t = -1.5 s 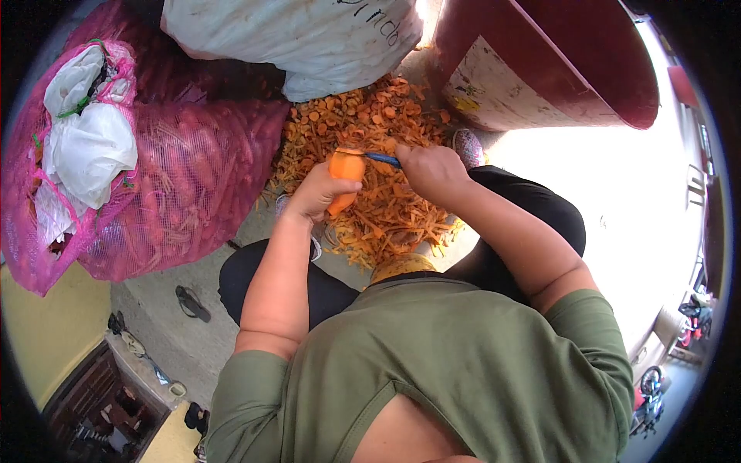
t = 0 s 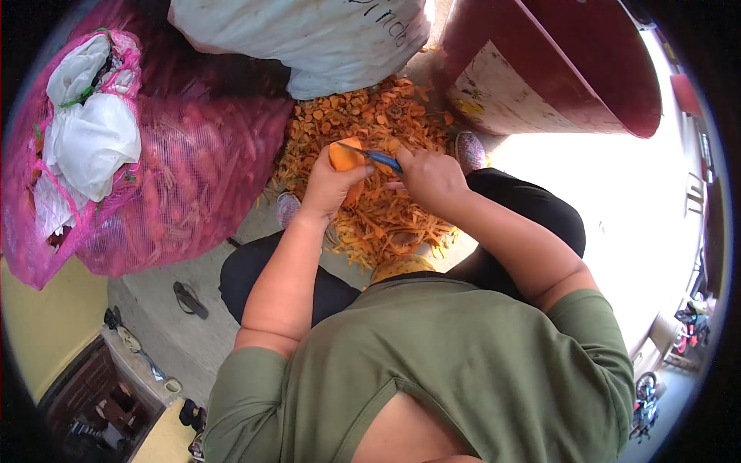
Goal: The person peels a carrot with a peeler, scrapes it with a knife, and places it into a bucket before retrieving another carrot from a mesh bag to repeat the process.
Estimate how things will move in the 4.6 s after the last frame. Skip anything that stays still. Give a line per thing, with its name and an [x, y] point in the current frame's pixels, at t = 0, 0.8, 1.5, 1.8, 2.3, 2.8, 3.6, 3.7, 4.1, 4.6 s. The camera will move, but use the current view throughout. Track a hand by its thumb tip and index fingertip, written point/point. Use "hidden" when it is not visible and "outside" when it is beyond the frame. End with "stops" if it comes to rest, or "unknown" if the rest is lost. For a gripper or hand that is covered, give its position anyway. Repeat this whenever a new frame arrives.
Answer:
thick peeled carrot: [348, 169] [353, 171] [353, 168] [355, 162] [376, 175] [549, 39] hidden hidden hidden hidden
blue utility knife: [381, 159] [399, 148] [398, 152] [394, 156] [403, 156] [416, 153] [416, 136] [417, 120] [404, 110] [411, 93]
pink Y-shaped peeler: [396, 185] [407, 186] [417, 187] [400, 184] [419, 174] [421, 173] [423, 172] [422, 156] [407, 139] [405, 133]
left hand: [370, 168]/[356, 144] [366, 175]/[364, 151] [364, 185]/[359, 149] [362, 171]/[356, 139] [375, 175]/[378, 147] outside/[555, 4] [97, 154]/[96, 146] [76, 141]/[78, 137] [107, 143]/[97, 136] [66, 207]/[56, 234]
right hand: [397, 185]/[411, 165] [419, 168]/[426, 155] [408, 179]/[425, 163] [409, 176]/[420, 163] [433, 172]/[434, 162] [440, 172]/[437, 169] [421, 176]/[438, 147] [420, 162]/[440, 133] [405, 148]/[430, 124] [426, 124]/[433, 118]

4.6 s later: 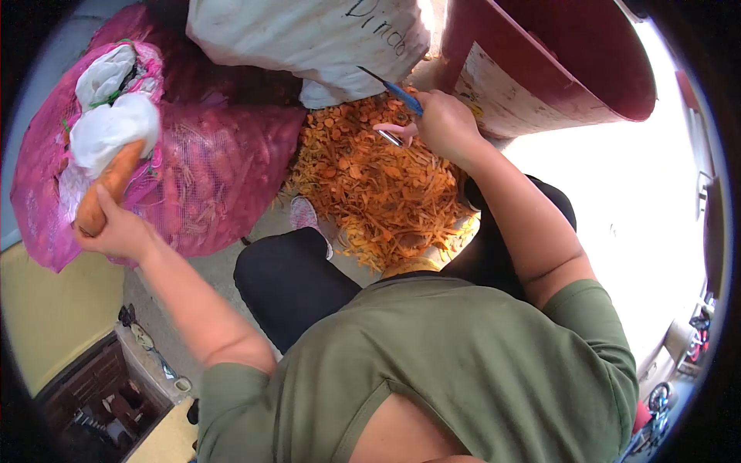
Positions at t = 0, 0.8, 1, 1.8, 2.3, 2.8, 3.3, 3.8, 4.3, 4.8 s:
long tapered carrot: [110, 188] [348, 157] [355, 172] [343, 189] [351, 197] [345, 194] [344, 187] [339, 193] [339, 192] [345, 193]
blue utility knife: [401, 95] [373, 97] [388, 82] [428, 54] [370, 101] [352, 114] [352, 115] [362, 105] [401, 70] [417, 61]
pink Y-shaped peeler: [397, 132] [372, 171] [391, 156] [400, 109] [370, 172] [357, 189] [352, 190] [358, 180] [376, 133] [391, 119]
left hand: [96, 187]/[83, 211] [327, 155]/[351, 154] [335, 166]/[358, 165] [324, 187]/[346, 172] [337, 178]/[358, 173] [337, 179]/[355, 174] [329, 177]/[350, 177] [329, 167]/[349, 165] [326, 175]/[347, 172] [331, 174]/[350, 169]
right hand: [415, 123]/[422, 117] [374, 133]/[392, 127] [386, 108]/[400, 106] [412, 71]/[425, 74] [370, 124]/[384, 123] [352, 144]/[366, 141] [351, 146]/[363, 142] [359, 132]/[371, 134] [389, 93]/[399, 98] [406, 85]/[417, 88]

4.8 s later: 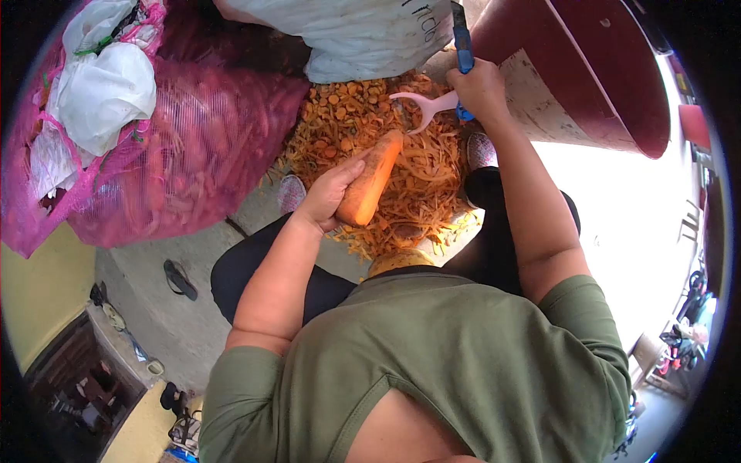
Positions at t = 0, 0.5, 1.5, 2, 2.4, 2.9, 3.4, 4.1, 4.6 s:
long tapered carrot: [369, 181] [364, 175] [349, 164] [351, 163] [353, 155] [370, 174] [366, 170] [375, 178] [380, 191]
blue utility knife: [464, 53] [475, 50] [384, 137] [441, 100] [427, 86] [466, 64] [411, 88] [472, 59] [420, 89]
pink Y-shaped peeler: [425, 108] [439, 97] hidden hidden [415, 132] [431, 113] [402, 162] [436, 105] [408, 155]
left hand: [358, 158]/[376, 155] [349, 155]/[370, 154] [334, 145]/[363, 151] [333, 142]/[368, 151] [338, 139]/[360, 142] [378, 181]/[376, 156] [357, 154]/[371, 155] [367, 161]/[383, 160] [376, 162]/[393, 166]
right hand: [448, 76]/[459, 81] [456, 65]/[470, 73] [414, 145]/[416, 140] [446, 117]/[451, 115] [422, 110]/[437, 104] [450, 83]/[462, 86] [403, 117]/[418, 120] [450, 82]/[459, 90] [415, 108]/[426, 113]

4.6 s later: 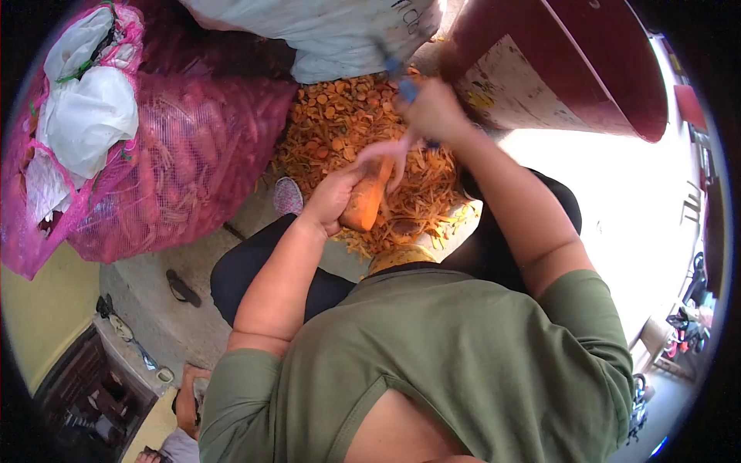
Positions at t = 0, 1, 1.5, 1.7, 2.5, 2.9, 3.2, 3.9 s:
blue utility knife: [403, 83] [413, 75] [417, 72] [416, 72] [443, 56] [400, 84] [388, 98] [442, 53]
pink Y-shaped peeler: [395, 153] [402, 141] [403, 139] [394, 144] [414, 108] [395, 157] [384, 180] [411, 112]
right hand: [399, 104]/[411, 108] [407, 97]/[420, 100] [410, 94]/[422, 99] [404, 98]/[419, 105] [428, 71]/[440, 75] [392, 107]/[408, 114] [383, 128]/[396, 129] [424, 73]/[440, 87]

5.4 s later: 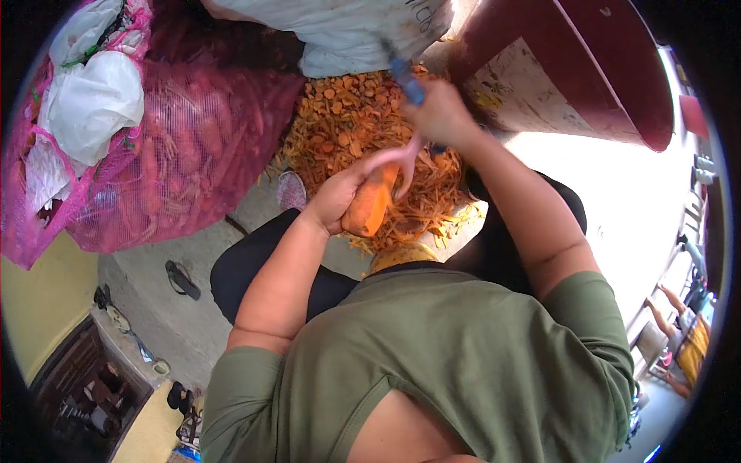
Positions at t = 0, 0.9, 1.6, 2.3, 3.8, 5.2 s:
long tapered carrot: [372, 197] [367, 182] [360, 183] [372, 190] [368, 185] [372, 174]
blue utility knife: [409, 84] [387, 106] [411, 77] [395, 96] [383, 108] [396, 90]
pink Y-shaped peeler: [403, 157] [389, 187] [395, 153] [394, 178] [387, 192] [401, 168]
left hand: [366, 156]/[389, 163] [364, 158]/[383, 159] [354, 156]/[375, 159] [368, 157]/[389, 161] [366, 155]/[386, 159] [367, 159]/[383, 151]
right hand: [404, 107]/[412, 109] [385, 138]/[402, 134] [400, 103]/[414, 110] [393, 123]/[408, 126] [383, 136]/[399, 138] [393, 117]/[411, 119]

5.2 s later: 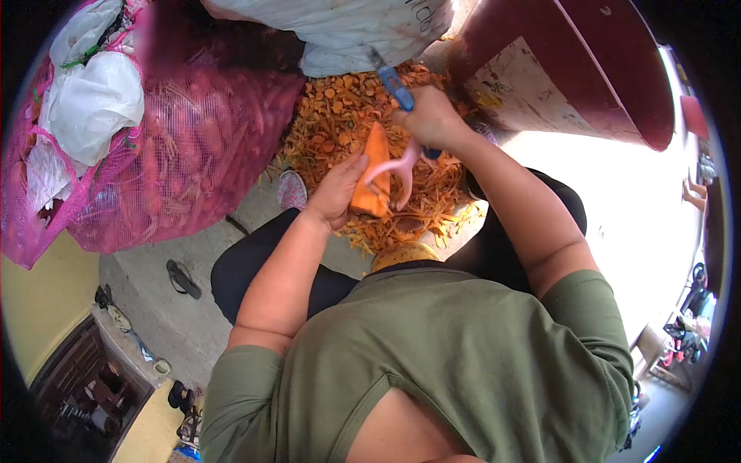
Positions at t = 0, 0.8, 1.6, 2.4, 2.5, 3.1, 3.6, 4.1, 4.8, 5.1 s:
long tapered carrot: [372, 174] [371, 182] [373, 183] [365, 231] [366, 237] [363, 207] [378, 174] [356, 182] [350, 194] [349, 206]
blue utility knife: [396, 89] [452, 50] [421, 70] [411, 207] [411, 211] [410, 187] [408, 164] [399, 169] [390, 182] [391, 177]
pink Y-shaped peeler: [401, 168] [426, 109] [410, 137] [415, 244] [420, 249] [406, 217] [396, 197] [399, 217] [397, 211] [394, 198]
left hand: [367, 158]/[383, 151] [384, 188]/[384, 163] [380, 200]/[375, 163] [392, 238]/[375, 206] [394, 243]/[378, 211] [381, 218]/[362, 190] [365, 179]/[356, 157] [376, 195]/[363, 171] [372, 194]/[363, 171] [374, 200]/[371, 180]
right hand: [393, 116]/[411, 119] [440, 74]/[451, 81] [415, 85]/[434, 95] [419, 243]/[441, 221] [415, 248]/[440, 222] [427, 214]/[438, 198] [406, 174]/[402, 160] [405, 197]/[418, 182] [393, 207]/[415, 191] [393, 199]/[415, 180]

